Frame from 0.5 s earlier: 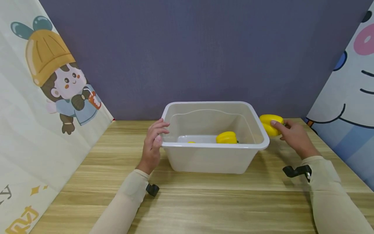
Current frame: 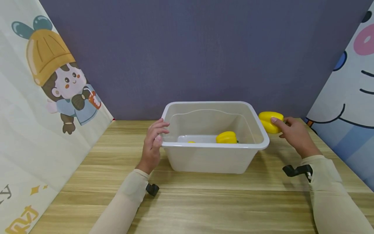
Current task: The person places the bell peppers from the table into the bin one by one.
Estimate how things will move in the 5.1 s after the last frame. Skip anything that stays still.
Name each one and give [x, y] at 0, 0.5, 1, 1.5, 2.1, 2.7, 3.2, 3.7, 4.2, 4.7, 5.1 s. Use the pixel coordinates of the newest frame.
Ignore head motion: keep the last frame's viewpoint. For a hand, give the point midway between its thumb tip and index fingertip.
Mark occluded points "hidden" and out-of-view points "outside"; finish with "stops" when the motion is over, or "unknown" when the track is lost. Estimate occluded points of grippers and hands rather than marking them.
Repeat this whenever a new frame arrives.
yellow bell pepper: [271, 122] [271, 121] [270, 117] [271, 115] [272, 112] [273, 111] [270, 108] [267, 106] [261, 105] [252, 105] [249, 105]
right hand: [280, 121] [280, 120] [279, 115] [280, 113] [282, 110] [283, 109] [280, 105] [276, 104] [269, 103] [260, 101] [257, 102]

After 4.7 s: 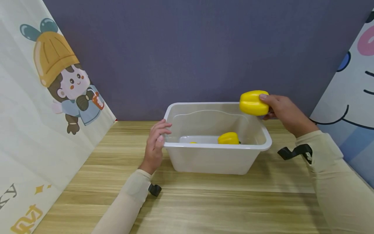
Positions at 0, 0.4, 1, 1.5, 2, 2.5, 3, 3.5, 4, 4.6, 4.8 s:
yellow bell pepper: [254, 103] [252, 103] [245, 104] [238, 104] [232, 105] [227, 106] [222, 111] [220, 114] [218, 116] [215, 119] [214, 121]
right hand: [262, 100] [260, 101] [253, 101] [245, 101] [238, 101] [232, 103] [226, 108] [223, 110] [220, 113] [216, 117] [215, 118]

